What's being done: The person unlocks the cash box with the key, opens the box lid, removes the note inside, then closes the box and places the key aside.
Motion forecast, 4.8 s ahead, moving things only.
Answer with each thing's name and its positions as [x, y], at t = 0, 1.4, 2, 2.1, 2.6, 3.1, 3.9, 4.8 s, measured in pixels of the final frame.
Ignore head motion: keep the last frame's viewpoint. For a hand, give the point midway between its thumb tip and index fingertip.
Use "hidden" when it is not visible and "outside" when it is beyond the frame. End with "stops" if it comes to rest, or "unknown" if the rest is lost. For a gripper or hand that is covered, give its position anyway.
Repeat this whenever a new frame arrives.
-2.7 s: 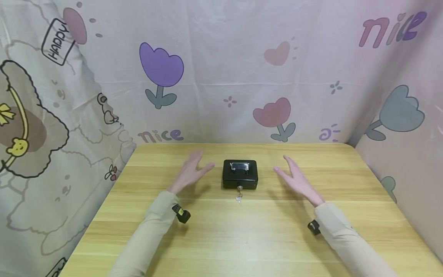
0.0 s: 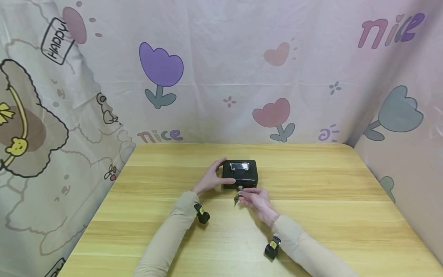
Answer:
left hand: [226, 170] [225, 171] [223, 172] [222, 173] [221, 173] [221, 173] [220, 167] [220, 158]
right hand: [238, 194] [253, 184] [253, 174] [252, 174] [252, 174] [252, 174] [253, 167] [253, 158]

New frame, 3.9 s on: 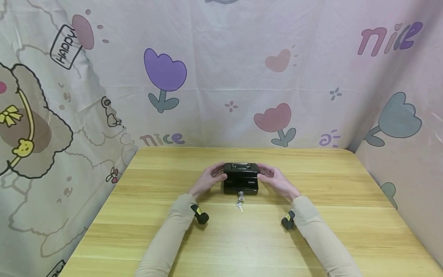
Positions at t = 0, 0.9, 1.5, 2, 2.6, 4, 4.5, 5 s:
left hand: [222, 170] [221, 162] [221, 168] [223, 169] [222, 168] [226, 180] stops
right hand: [254, 171] [254, 162] [255, 160] [255, 161] [255, 163] [242, 174] [236, 180] [234, 182]

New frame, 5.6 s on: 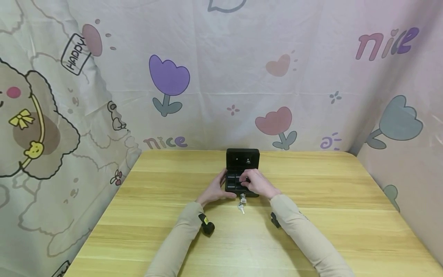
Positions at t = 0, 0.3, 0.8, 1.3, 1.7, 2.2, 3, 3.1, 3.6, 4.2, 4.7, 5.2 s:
black plastic coin tray: [239, 182] [241, 179] [259, 177] [278, 177] [281, 178] [280, 177] [277, 175] [277, 176] [283, 176] stops
right hand: [237, 185] [238, 182] [258, 181] [278, 182] [280, 181] [280, 179] [274, 175] [272, 175] [264, 176] [251, 178] [243, 180] [241, 180]

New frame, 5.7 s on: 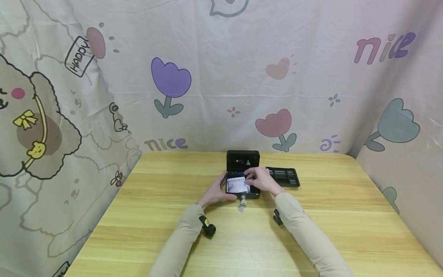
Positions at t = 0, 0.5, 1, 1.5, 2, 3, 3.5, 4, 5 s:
folded purple banknote: [237, 185] [236, 184] [235, 185] [236, 185] [237, 182] [250, 181] [266, 186] [276, 193] [282, 201]
right hand: [240, 179] [237, 177] [233, 177] [232, 179] [234, 176] [248, 174] [265, 180] [275, 187] [282, 196]

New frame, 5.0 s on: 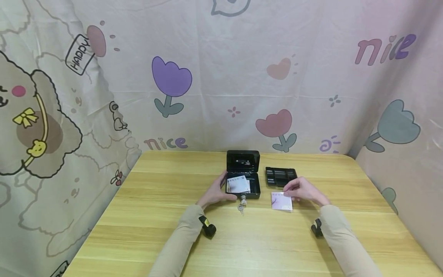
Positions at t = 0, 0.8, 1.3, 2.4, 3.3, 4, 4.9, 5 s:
right hand: [282, 196] [281, 196] [283, 193] [265, 186] [247, 183] [241, 181] stops

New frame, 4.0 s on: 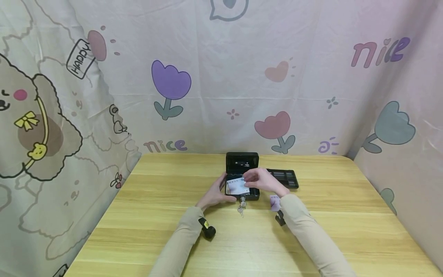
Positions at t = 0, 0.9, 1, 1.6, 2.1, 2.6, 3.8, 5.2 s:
folded pale blue banknote: [237, 186] [238, 186] [238, 186] [237, 186] [236, 185] [237, 185] [241, 182] [274, 189]
right hand: [240, 183] [239, 183] [239, 183] [238, 181] [235, 178] [230, 178] [234, 177] [269, 182]

